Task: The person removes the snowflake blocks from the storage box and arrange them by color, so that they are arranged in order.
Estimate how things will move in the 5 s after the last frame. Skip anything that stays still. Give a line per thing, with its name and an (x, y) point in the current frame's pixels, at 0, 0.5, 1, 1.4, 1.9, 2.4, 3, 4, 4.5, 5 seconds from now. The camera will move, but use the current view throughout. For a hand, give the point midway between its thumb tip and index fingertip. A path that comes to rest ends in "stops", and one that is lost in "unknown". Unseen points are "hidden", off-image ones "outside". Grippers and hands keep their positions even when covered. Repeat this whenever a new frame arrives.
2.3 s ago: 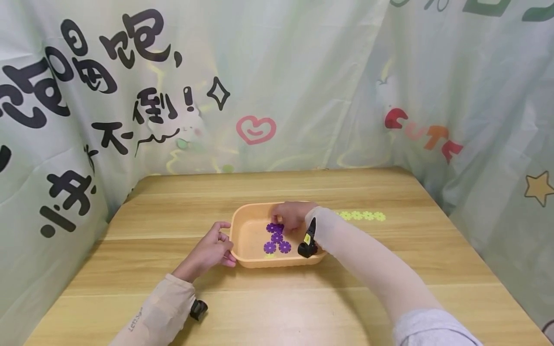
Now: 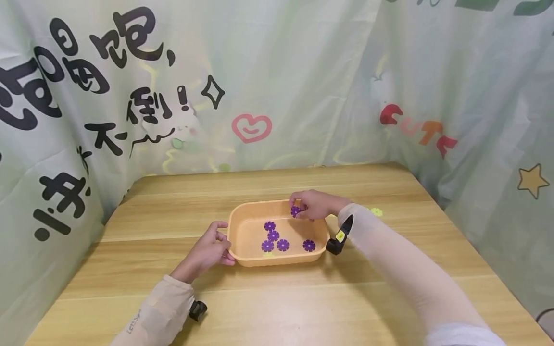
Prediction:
purple snowflake block: (295, 210) (304, 207) (317, 206) (327, 207) (333, 214) (334, 220) (336, 223) stops
right hand: (298, 214) (307, 208) (320, 208) (331, 209) (337, 218) (340, 223) (340, 226) (340, 226) (337, 221) (332, 212)

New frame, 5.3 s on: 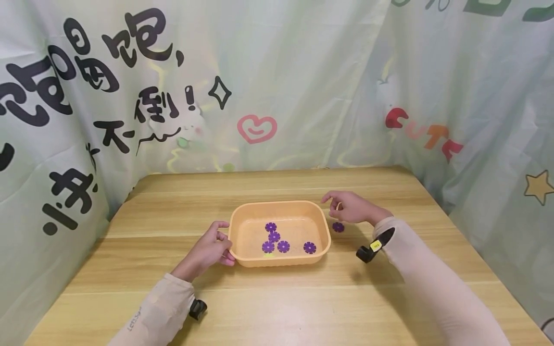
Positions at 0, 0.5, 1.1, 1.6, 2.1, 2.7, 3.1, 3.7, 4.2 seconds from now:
right hand: (331, 209) (317, 208) (299, 213) (287, 222) (279, 228) (279, 232) (281, 233) (283, 233) (286, 233)

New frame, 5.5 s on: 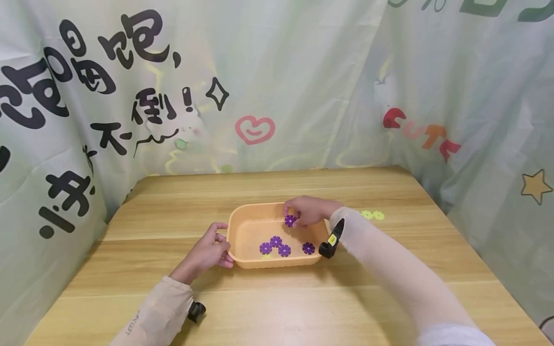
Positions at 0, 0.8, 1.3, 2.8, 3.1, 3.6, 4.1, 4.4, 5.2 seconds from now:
purple snowflake block: (290, 220) (305, 209) (319, 204) (347, 219) (349, 222) (349, 224) stops
right hand: (294, 224) (310, 212) (324, 208) (353, 221) (355, 225) stops

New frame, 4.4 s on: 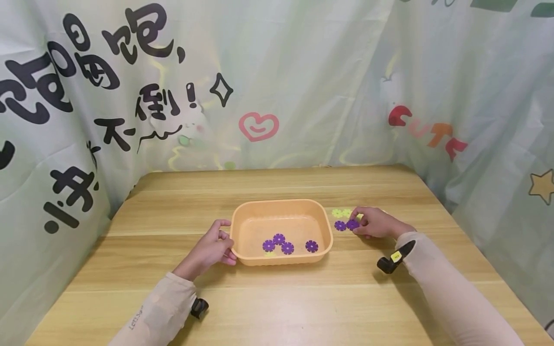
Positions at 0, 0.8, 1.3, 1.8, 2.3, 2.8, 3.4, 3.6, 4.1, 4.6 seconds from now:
right hand: (358, 228) (358, 226) (350, 217) (338, 209) (322, 206) (305, 212) (287, 222) (286, 227) (287, 235) (283, 237)

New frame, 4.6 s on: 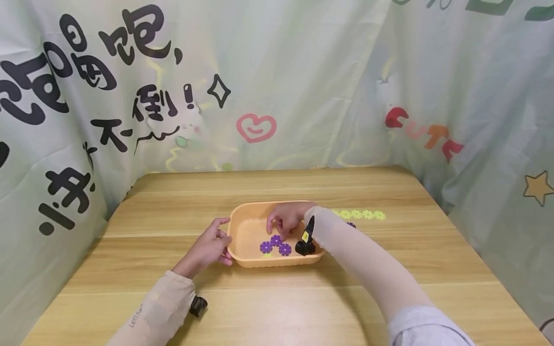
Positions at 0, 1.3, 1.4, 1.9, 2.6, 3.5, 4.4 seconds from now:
purple snowflake block: (276, 240) (278, 233) (278, 231) (281, 224) (292, 219) (312, 206) (344, 211)
right hand: (280, 238) (284, 236) (284, 236) (283, 232) (295, 225) (315, 210) (349, 213)

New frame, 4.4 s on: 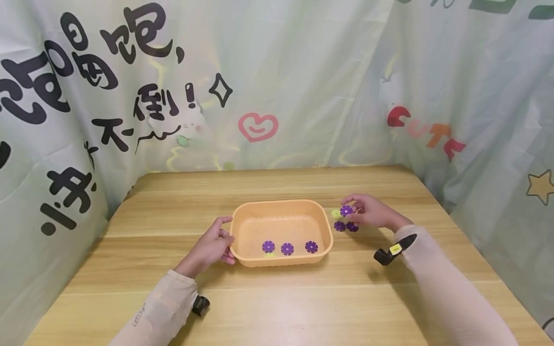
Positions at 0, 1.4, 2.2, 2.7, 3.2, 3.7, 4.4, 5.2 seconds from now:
purple snowflake block: (346, 210) (364, 225) stops
right hand: (351, 213) (368, 227) (367, 229) (361, 221) (345, 213) (321, 207) (293, 218) (278, 235)

